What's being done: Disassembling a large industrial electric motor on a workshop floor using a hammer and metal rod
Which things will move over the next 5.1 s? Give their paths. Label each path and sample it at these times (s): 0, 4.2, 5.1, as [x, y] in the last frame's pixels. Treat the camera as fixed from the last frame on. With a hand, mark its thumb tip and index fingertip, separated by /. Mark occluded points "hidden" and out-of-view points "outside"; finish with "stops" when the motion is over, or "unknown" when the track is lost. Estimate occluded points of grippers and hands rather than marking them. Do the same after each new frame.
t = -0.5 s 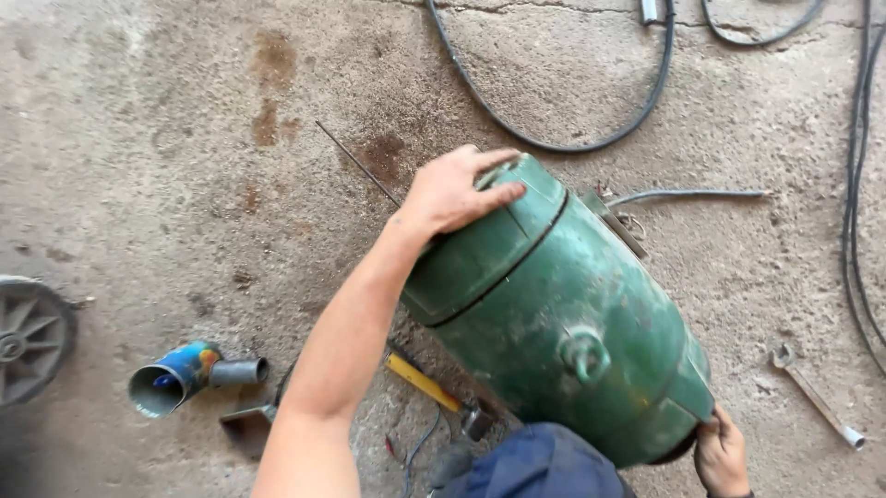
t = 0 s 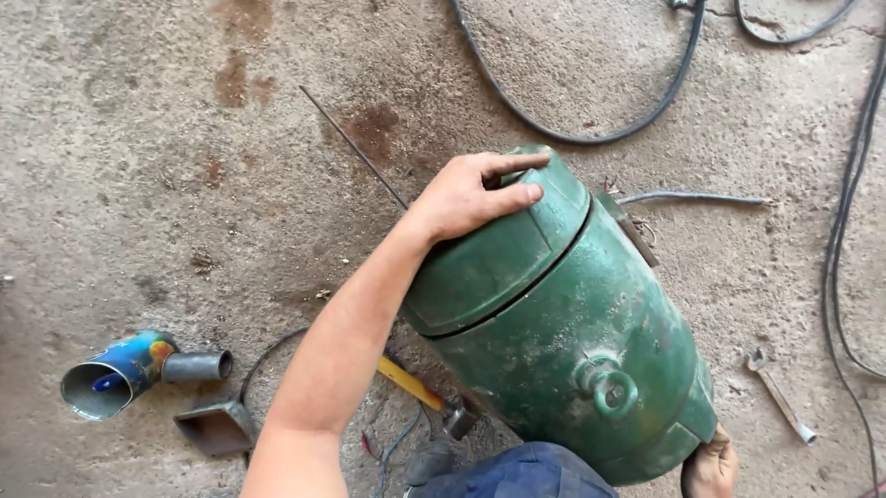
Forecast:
green electric motor: [561, 318] [564, 327] [564, 361]
left hand: [537, 197]/[544, 156] [529, 216]/[508, 194] [512, 223]/[485, 204]
right hand: [722, 438]/[701, 416] [718, 443]/[722, 436] [607, 370]/[602, 298]

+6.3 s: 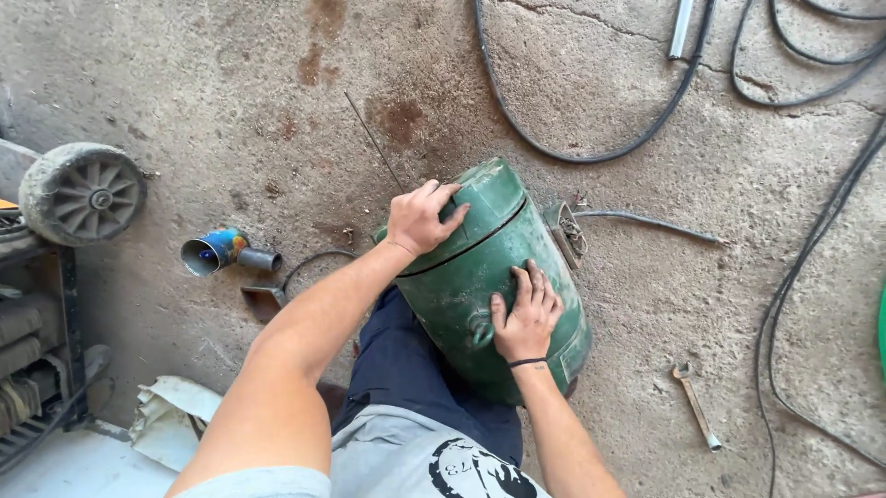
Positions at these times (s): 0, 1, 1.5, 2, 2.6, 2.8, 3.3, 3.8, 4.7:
green electric motor: [487, 284] [491, 268] [504, 249] [509, 245] [514, 241] [509, 240] [478, 199] [497, 257] [497, 280]
left hand: [465, 206]/[457, 187] [463, 203]/[456, 183] [468, 189]/[459, 173] [469, 175]/[462, 161] [469, 176]/[462, 160] [473, 181]/[463, 166] [450, 176]/[454, 154] [465, 196]/[462, 172] [440, 189]/[435, 180]
right hand: [490, 296]/[514, 267] [486, 290]/[511, 261] [487, 277]/[508, 249] [493, 269]/[513, 242] [495, 264]/[515, 237] [493, 265]/[515, 237] [483, 261]/[510, 239] [507, 271]/[518, 255] [544, 387]/[552, 383]

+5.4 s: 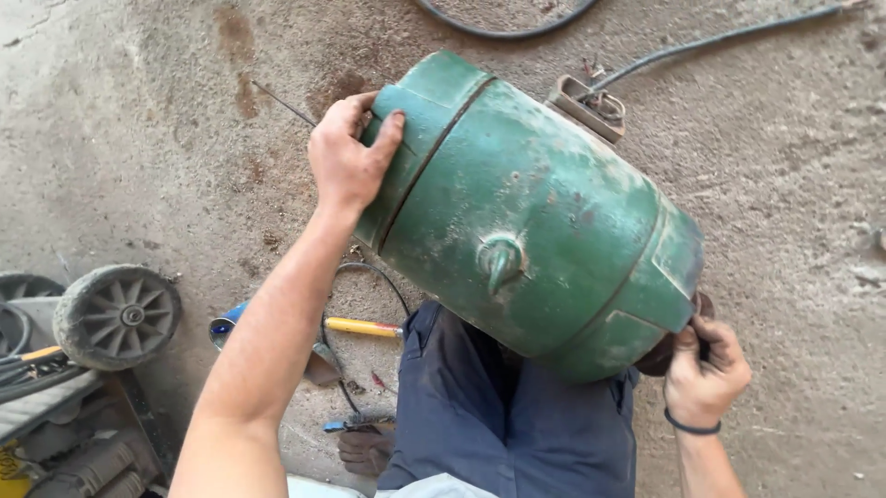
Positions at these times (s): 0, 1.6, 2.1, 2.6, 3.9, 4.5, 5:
green electric motor: [519, 221] hidden hidden [546, 214] [502, 148] [497, 142] [379, 107]

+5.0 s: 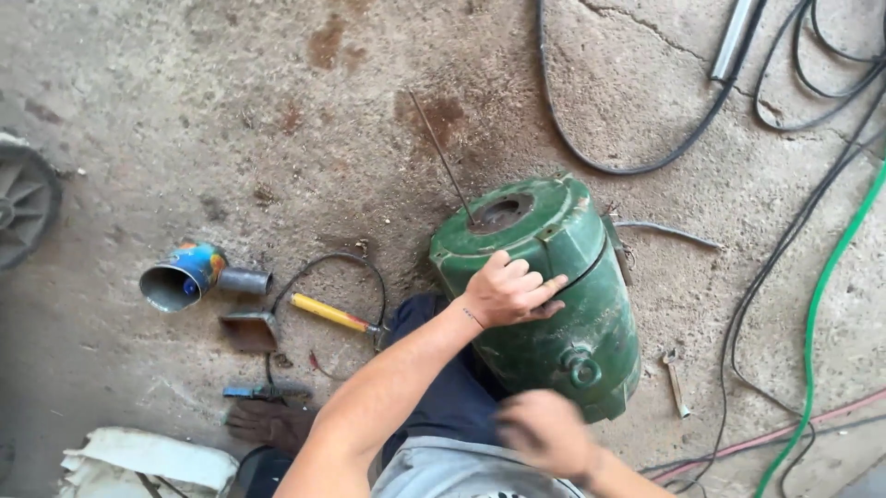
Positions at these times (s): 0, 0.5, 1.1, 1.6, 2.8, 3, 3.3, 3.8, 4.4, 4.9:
yellow-handled hammer: [336, 315] [317, 319] [321, 328] [342, 325] [538, 153] [522, 174] [535, 58] [516, 87] [517, 92] [505, 144]
green electric motor: [543, 297] [521, 252] [519, 236] [536, 293] [499, 285] [498, 283] [490, 285] [495, 280] stops
short black looped wire: [332, 255] [332, 255] [318, 240] [292, 226] [306, 214] stops
left hand: [561, 294]/[564, 274] [547, 271]/[547, 251] [544, 255]/[544, 242] [547, 288]/[550, 270] [538, 291]/[538, 276] [538, 299]/[536, 275] [536, 295]/[535, 275] [535, 287]/[533, 274] [531, 282]/[528, 270] [529, 281]/[528, 271]
right hand: [516, 428]/[508, 411] [333, 334]/[323, 333] [311, 351]/[316, 331] [337, 340]/[352, 324] [550, 171]/[570, 159] [533, 177]/[559, 170] [513, 80]/[549, 80] [511, 97]/[551, 97] [516, 112]/[556, 108] [506, 148]/[548, 149]

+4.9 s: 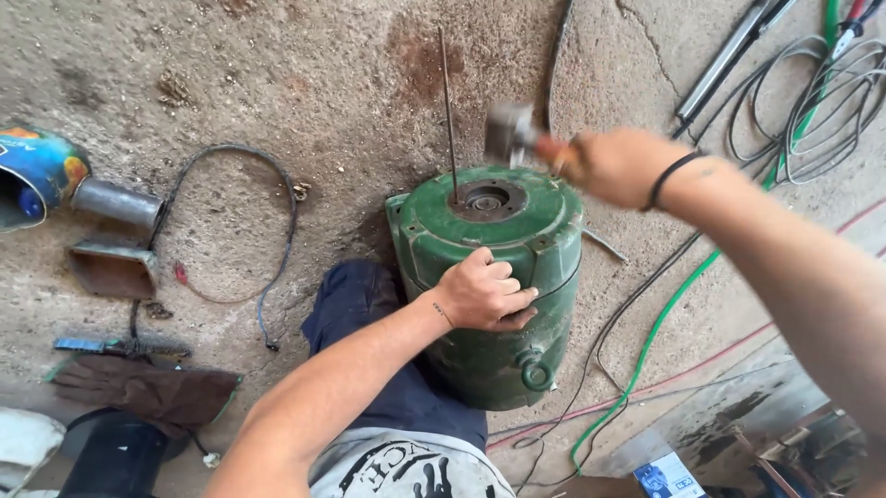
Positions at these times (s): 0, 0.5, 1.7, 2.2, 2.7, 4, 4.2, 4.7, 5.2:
yellow-handled hammer: [548, 148] [533, 200] [513, 178] [701, 315] [518, 402] [518, 416] [518, 416] [518, 416] [462, 366]
green electric motor: [490, 285] [493, 286] [488, 287] [543, 304] [563, 320] [581, 354] [579, 355] [582, 364] [578, 339]
left hand: [535, 302]/[531, 289] [532, 302]/[531, 291] [526, 305]/[527, 289] [528, 305]/[534, 295] [540, 283]/[549, 279] [602, 285]/[602, 277] [605, 284]/[602, 276] [622, 348]/[616, 341] [576, 403]/[591, 393]
right hand: [554, 156]/[583, 163] [545, 215]/[569, 213] [523, 183]/[540, 185] [666, 326]/[662, 326] [505, 394]/[497, 394] [547, 403]/[558, 398] [547, 403]/[558, 397] [543, 401]/[547, 396] [449, 368]/[452, 374]

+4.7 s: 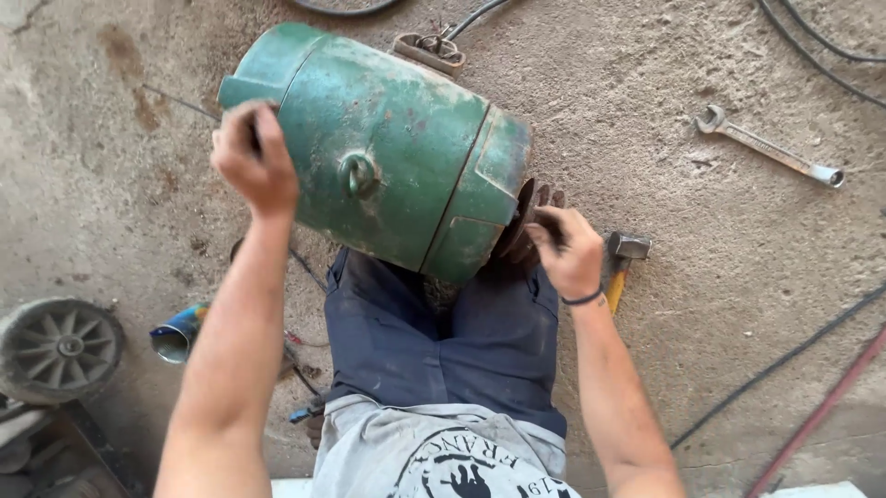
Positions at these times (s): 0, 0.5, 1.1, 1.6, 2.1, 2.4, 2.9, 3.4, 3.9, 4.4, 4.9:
yellow-handled hammer: [619, 277] [620, 270] [704, 355] [621, 314] [595, 287] [667, 303] [672, 327] [635, 308] [583, 309] [506, 306] [508, 303]
green electric motor: [377, 152] [380, 136] [406, 137] [397, 149] [400, 155] [392, 144] [396, 150] stops
left hand: [271, 112]/[284, 111] [537, 185]/[531, 157] [511, 174]/[511, 152] [496, 175]/[495, 154] [484, 173]/[493, 139] [481, 171]/[489, 139] [478, 170]/[487, 141] [484, 174]/[494, 149] [482, 171]/[491, 151] [482, 164]/[490, 148] [486, 163]/[491, 148]
right hand: [532, 221]/[539, 211] [602, 283]/[627, 288] [679, 349]/[685, 353] [619, 319]/[618, 319] [586, 293]/[588, 292] [645, 298]/[641, 301] [657, 323]/[654, 327] [633, 309]/[621, 310] [579, 311]/[581, 317] [492, 325]/[500, 316] [496, 314]/[503, 311]

